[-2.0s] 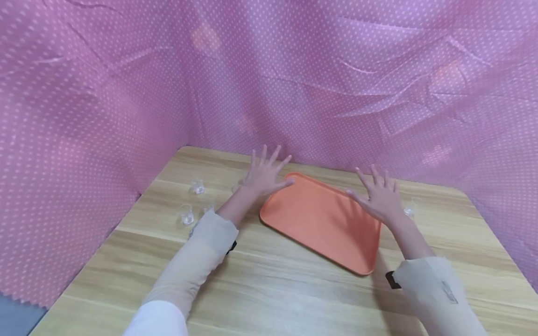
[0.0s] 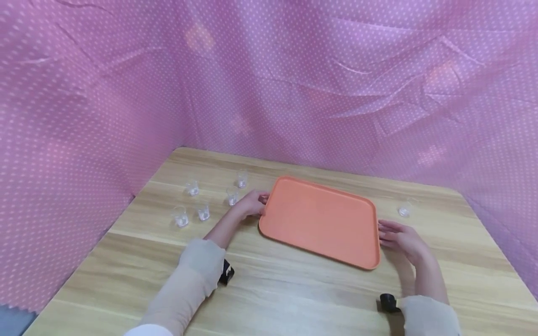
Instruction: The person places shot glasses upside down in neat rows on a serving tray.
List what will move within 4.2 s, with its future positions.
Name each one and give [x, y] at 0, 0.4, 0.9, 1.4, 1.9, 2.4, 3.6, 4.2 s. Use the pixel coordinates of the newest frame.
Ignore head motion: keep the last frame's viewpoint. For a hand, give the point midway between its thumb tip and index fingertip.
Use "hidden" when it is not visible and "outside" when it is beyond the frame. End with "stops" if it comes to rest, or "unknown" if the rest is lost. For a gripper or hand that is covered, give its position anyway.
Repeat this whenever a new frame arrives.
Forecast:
right hand: [376, 228] [377, 232] [376, 237] [373, 231] [371, 229] [387, 221] [404, 204] [402, 204]

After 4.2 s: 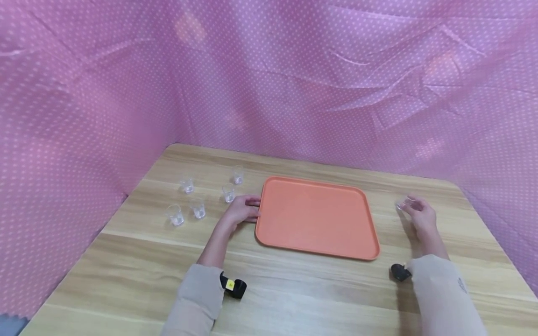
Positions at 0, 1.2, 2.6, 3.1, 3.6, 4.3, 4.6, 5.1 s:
clear shot glass: [403, 204] [402, 204] [365, 195] [361, 196] [358, 196] [359, 197] [363, 199] [363, 201]
right hand: [400, 199] [399, 198] [361, 192] [357, 195] stops

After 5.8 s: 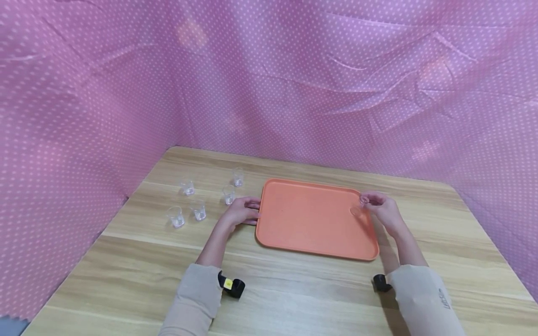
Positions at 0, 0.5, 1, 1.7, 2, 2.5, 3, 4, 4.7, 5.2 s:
left hand: [257, 208] [257, 208] [257, 208] [257, 208] [257, 208] [258, 208] [258, 209] [252, 199] [164, 203] [168, 218]
right hand: [357, 199] [357, 200] [358, 200] [358, 202] [358, 203] [359, 207] [371, 210] [369, 223] stops

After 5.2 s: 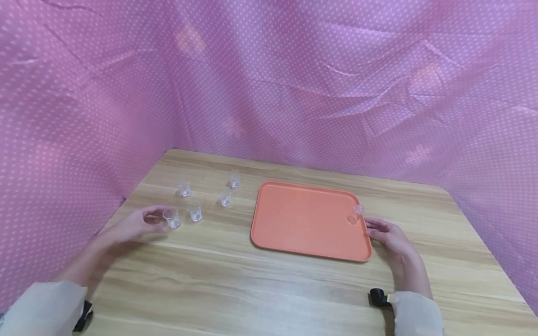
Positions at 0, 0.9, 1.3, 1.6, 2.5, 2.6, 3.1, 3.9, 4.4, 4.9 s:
clear shot glass: [172, 218] [172, 221] [176, 219] [189, 213] [224, 200] [229, 199] [252, 198] [287, 197] [299, 198] [311, 195]
left hand: [165, 219] [169, 221] [173, 219] [185, 213] [221, 201] [227, 200] [250, 198] [286, 197] [298, 198] [310, 195]

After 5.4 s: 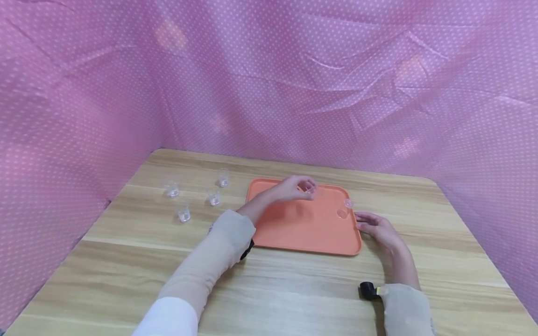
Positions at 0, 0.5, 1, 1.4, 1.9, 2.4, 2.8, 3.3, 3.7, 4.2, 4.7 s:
clear shot glass: [313, 191] [319, 193] [321, 194] [318, 193] [324, 195] [328, 199] [331, 201] stops
left hand: [311, 192] [316, 193] [315, 194] [318, 196] [322, 199] [326, 202] [328, 203] [328, 204] [329, 205] [315, 190] [274, 173]

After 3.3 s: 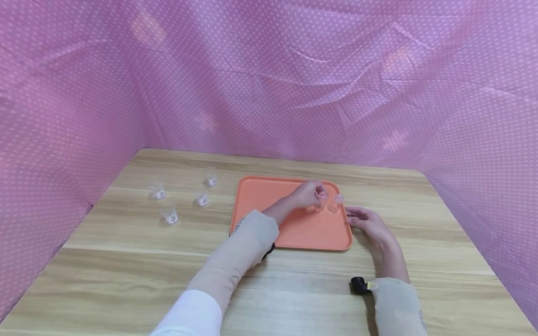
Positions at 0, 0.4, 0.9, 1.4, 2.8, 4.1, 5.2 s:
clear shot glass: [171, 216] [171, 216] [171, 216] [171, 216] [171, 216] [169, 214] [183, 209]
left hand: [318, 201] [319, 201] [304, 187] [260, 172] [162, 200] [167, 215] [181, 209]

